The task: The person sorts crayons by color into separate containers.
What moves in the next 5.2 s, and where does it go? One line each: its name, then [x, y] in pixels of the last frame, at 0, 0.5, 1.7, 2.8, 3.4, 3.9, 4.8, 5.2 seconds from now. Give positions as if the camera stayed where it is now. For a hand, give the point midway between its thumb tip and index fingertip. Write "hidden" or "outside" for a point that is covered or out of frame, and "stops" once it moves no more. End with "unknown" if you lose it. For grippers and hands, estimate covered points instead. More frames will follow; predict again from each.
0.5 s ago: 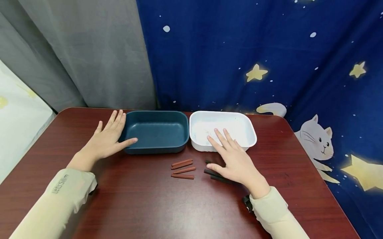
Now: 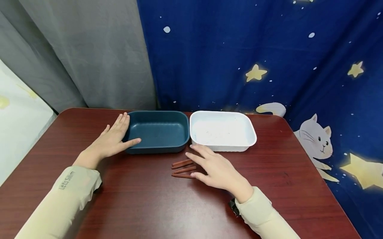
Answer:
reddish-brown crayon: [183, 176] [183, 176] [183, 178] [167, 156] [161, 137] [152, 136] [155, 139] [156, 139]
right hand: [185, 164] [180, 177] [186, 179] [169, 157] [163, 139] [153, 138] [156, 137] [161, 136]

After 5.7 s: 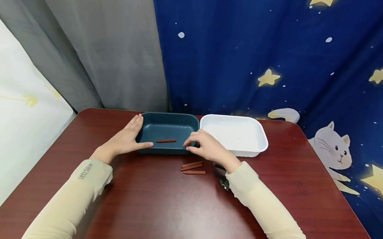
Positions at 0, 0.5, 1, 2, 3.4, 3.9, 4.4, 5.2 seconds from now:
reddish-brown crayon: [192, 163] [192, 163] [192, 163] [192, 170] [180, 152] [175, 142] [173, 138] [169, 137]
right hand: [181, 148] [184, 161] [186, 164] [188, 168] [176, 152] [170, 142] [168, 138] [163, 137]

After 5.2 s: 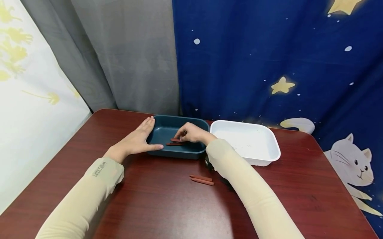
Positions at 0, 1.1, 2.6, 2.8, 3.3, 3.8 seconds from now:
right hand: [173, 140] [179, 140] [199, 168] [200, 171] [201, 177] [202, 181]

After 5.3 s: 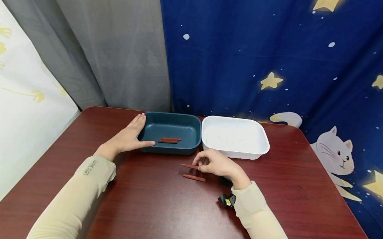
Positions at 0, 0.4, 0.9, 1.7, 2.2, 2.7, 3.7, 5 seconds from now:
reddish-brown crayon: [191, 166] [190, 162] [185, 150] [177, 134] [170, 132] [167, 135] [169, 138] [169, 138]
right hand: [194, 168] [193, 164] [187, 152] [178, 136] [171, 133] [167, 137] [164, 135] [182, 152]

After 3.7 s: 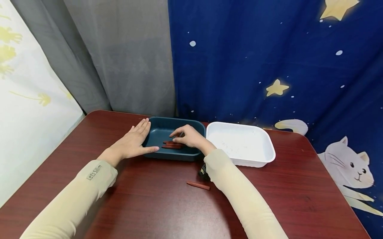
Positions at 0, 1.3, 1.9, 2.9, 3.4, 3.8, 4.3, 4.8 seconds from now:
reddish-brown crayon: [199, 185] [199, 185] [199, 185] [198, 184] [197, 185] [196, 184] [193, 183] [183, 178]
right hand: [168, 139] [186, 157] [193, 171] [193, 186] [193, 186] [192, 185] [188, 184] [179, 179]

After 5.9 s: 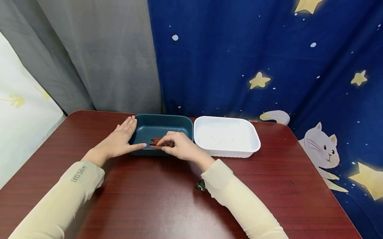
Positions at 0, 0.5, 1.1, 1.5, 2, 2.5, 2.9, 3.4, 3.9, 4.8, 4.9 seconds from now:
reddish-brown crayon: [160, 147] [162, 139] [161, 134] [163, 134] [164, 137] stops
right hand: [156, 148] [158, 140] [156, 134] [159, 134] [159, 136] [159, 134] [183, 129] [219, 133] [244, 136] unknown

